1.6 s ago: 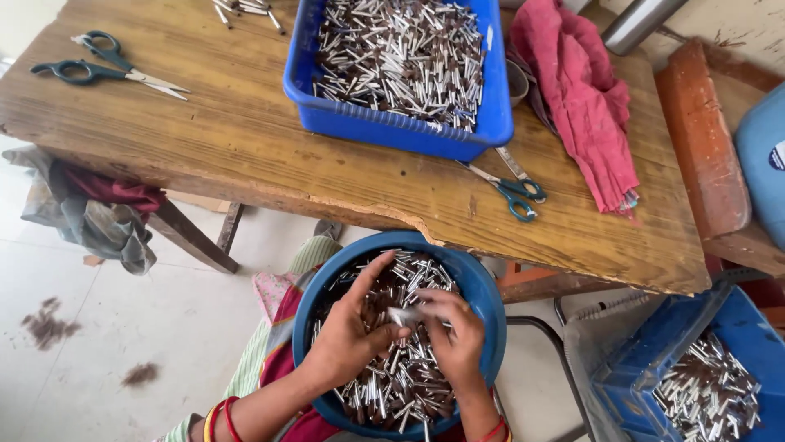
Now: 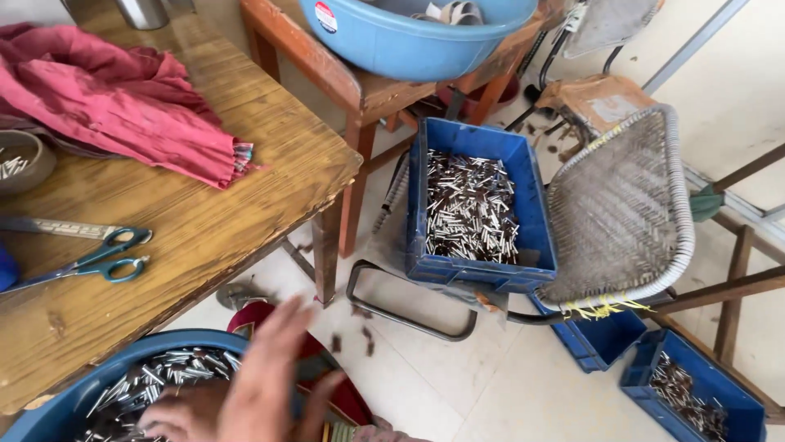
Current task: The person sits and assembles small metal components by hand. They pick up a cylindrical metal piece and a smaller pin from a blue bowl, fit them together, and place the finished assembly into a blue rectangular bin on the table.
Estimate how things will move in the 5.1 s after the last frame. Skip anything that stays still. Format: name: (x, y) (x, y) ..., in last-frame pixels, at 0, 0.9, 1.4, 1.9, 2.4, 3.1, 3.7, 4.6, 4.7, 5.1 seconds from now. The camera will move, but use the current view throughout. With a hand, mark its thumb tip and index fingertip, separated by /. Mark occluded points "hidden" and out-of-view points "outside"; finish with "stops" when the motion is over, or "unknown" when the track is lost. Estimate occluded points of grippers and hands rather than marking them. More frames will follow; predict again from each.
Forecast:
bunch of metal tubes with brown bristles: hidden (176, 431) outside outside outside outside (176, 436) outside outside outside
left hand: (338, 373)/(304, 310) (183, 440)/(158, 412) (163, 438)/(182, 408) outside/(150, 407) outside/(176, 409) outside/(166, 408) outside outside outside/(209, 439) outside/(145, 425)
right hand: outside/(163, 441) outside outside outside outside outside (158, 412)/(192, 412) outside outside (200, 393)/(192, 380)

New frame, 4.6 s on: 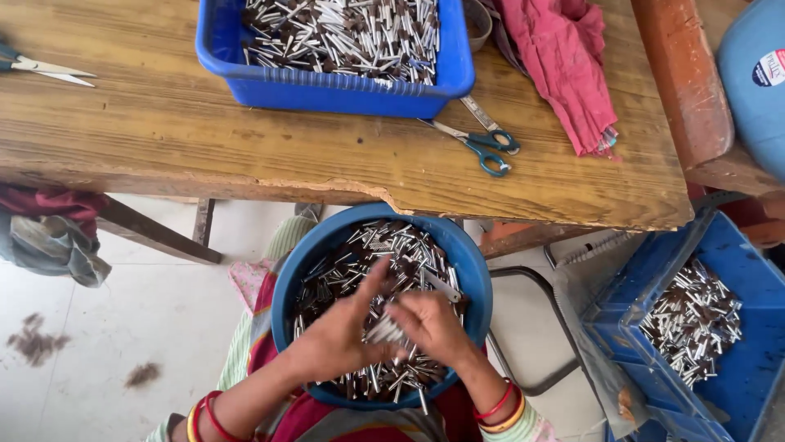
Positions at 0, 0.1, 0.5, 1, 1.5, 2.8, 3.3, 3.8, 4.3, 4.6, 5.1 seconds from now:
flat metal blade: (438, 284) (438, 284) (438, 284) (438, 284) (438, 284) (388, 272) (364, 323) (367, 299) (378, 287) (368, 293) (396, 287)
bunch of metal tubes with brown bristles: (386, 328) (391, 341) (355, 290) (366, 354) (361, 323) (357, 328) (356, 297) (366, 310) (375, 308) (370, 304) (381, 308)
left hand: (402, 345)/(398, 265) (416, 364)/(414, 311) (369, 289)/(373, 265) (380, 339)/(392, 298) (368, 303)/(368, 280) (371, 313)/(377, 291) (370, 303)/(359, 251) (390, 328)/(370, 242) (395, 325)/(366, 235) (392, 318)/(364, 235) (397, 327)/(383, 239)
right hand: (390, 311)/(409, 320) (378, 319)/(393, 321) (416, 274)/(418, 260) (350, 375)/(336, 315) (352, 347)/(347, 268) (386, 278)/(387, 260) (408, 305)/(393, 301) (401, 295)/(398, 288) (404, 285)/(394, 277) (402, 287)/(400, 280) (405, 280)/(403, 275)

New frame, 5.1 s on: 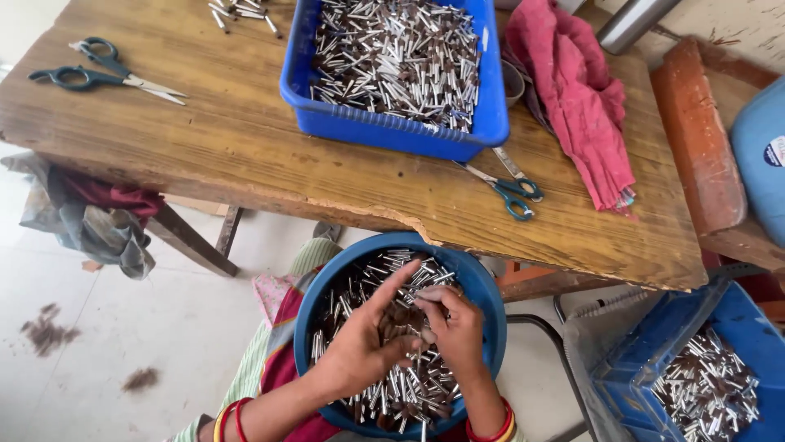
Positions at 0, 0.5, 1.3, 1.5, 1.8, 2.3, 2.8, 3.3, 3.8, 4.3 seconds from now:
flat metal blade: (421, 302) (410, 300) (451, 297) (451, 297) (451, 297) (401, 298) (399, 309) (397, 307) (391, 324) (410, 332)
bunch of metal tubes with brown bristles: (401, 324) (398, 326) (395, 349) (397, 340) (373, 377) (367, 342) (395, 344) (392, 333) (383, 318) (382, 321)
left hand: (415, 344)/(408, 260) (420, 344)/(401, 256) (408, 320)/(412, 309) (398, 322)/(406, 314) (384, 362)/(390, 334) (375, 328)/(379, 302) (403, 353)/(386, 268) (409, 355)/(389, 266) (404, 341)/(382, 259) (401, 342)/(393, 264)
right hand: (422, 304)/(421, 298) (428, 303)/(421, 294) (369, 390)/(358, 323) (406, 359)/(383, 304) (351, 407)/(357, 335) (404, 311)/(398, 291) (419, 310)/(408, 303) (425, 315)/(414, 308) (423, 317)/(419, 314) (424, 316)/(420, 313)

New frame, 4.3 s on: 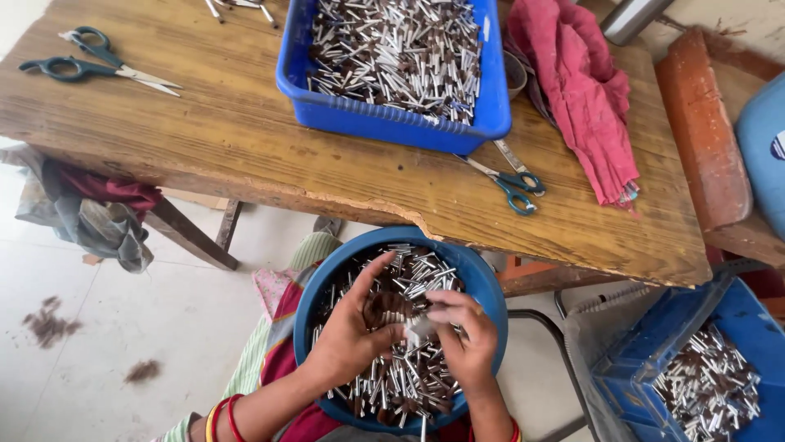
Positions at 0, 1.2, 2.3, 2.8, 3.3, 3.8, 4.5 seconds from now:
flat metal blade: (420, 324) (409, 292) (418, 286) (418, 286) (418, 286) (418, 286) (400, 295)
bunch of metal tubes with brown bristles: (389, 313) (391, 307) (400, 336) (389, 342) (372, 375) (378, 364) (383, 315)
left hand: (408, 334)/(401, 256) (409, 319)/(408, 294) (392, 349)/(402, 304) (391, 355)/(406, 296) (391, 353)/(403, 333) (389, 348)/(399, 314) (391, 331)/(375, 257)
right hand: (431, 309)/(427, 306) (407, 306)/(402, 288) (412, 312)/(422, 322) (410, 324)/(422, 334) (358, 397)/(348, 340) (368, 379)/(371, 319) (420, 306)/(414, 295)

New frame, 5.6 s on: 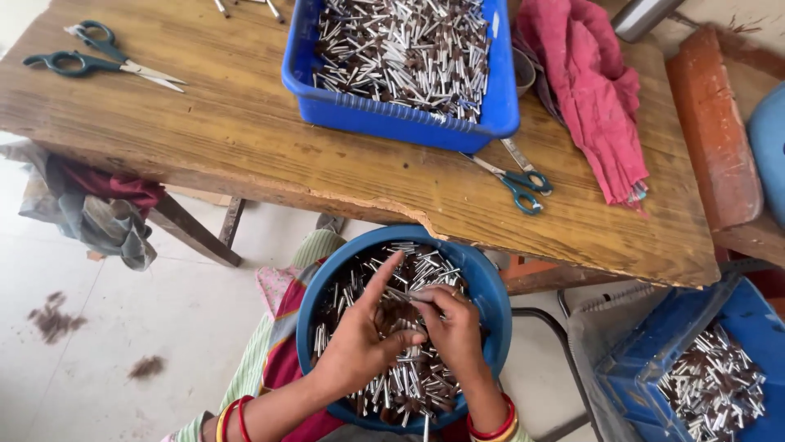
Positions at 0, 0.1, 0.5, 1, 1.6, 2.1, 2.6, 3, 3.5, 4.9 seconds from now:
flat metal blade: (405, 296) (397, 325) (411, 297) (405, 317) (448, 305) (448, 305) (404, 284) (409, 299) (400, 319) (405, 330)
bunch of metal tubes with brown bristles: (396, 319) (386, 307) (404, 326) (395, 312) (399, 352) (403, 346) (364, 319) (394, 321) (386, 312) (387, 314)
left hand: (418, 337)/(394, 249) (411, 329)/(387, 246) (423, 349)/(407, 256) (408, 340)/(405, 264) (408, 331)/(412, 321) (408, 333)/(413, 308) (373, 298)/(378, 276) (402, 343)/(386, 258) (406, 338)/(387, 254) (415, 338)/(395, 249)
right hand: (420, 304)/(417, 295) (427, 315)/(421, 312) (429, 300)/(419, 290) (435, 310)/(426, 307) (373, 378)/(370, 321) (381, 360)/(390, 298) (420, 296)/(415, 286) (428, 307)/(414, 292) (438, 309)/(429, 306) (435, 311)/(429, 309)

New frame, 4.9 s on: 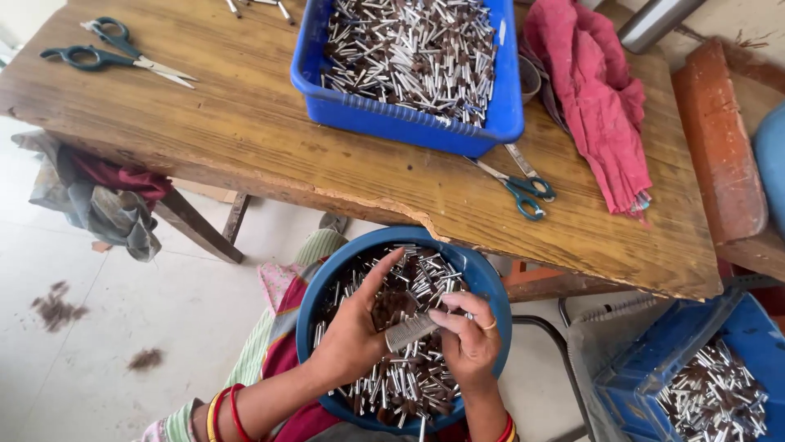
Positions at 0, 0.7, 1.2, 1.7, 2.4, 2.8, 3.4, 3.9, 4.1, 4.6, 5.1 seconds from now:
flat metal blade: (411, 330) (419, 291) hidden hidden (388, 253) hidden hidden hidden hidden (429, 280) (429, 280)
bunch of metal tubes with brown bristles: (394, 313) (412, 321) (531, 421) hidden hidden hidden hidden hidden hidden hidden hidden
bunch of metal tubes with brown bristles: hidden hidden hidden hidden hidden (398, 306) (389, 318) (387, 317) (391, 320) (377, 319) (374, 320)
left hand: (421, 338)/(404, 250) (427, 348)/(420, 256) (537, 436)/(572, 413) outside/(696, 402) (382, 307)/(386, 286) (394, 322)/(393, 292) (404, 317)/(400, 284) (396, 294)/(405, 290) (404, 308)/(409, 293) (363, 327)/(376, 311) (395, 310)/(403, 296)
right hand: (441, 313)/(436, 310) (440, 296)/(436, 288) (396, 326)/(390, 315) (407, 318)/(404, 304) (408, 272)/(407, 257) (379, 319)/(386, 286) (372, 357)/(388, 272) (373, 330)/(386, 285) (369, 343)/(385, 277) (410, 368)/(403, 348) (408, 317)/(404, 299)

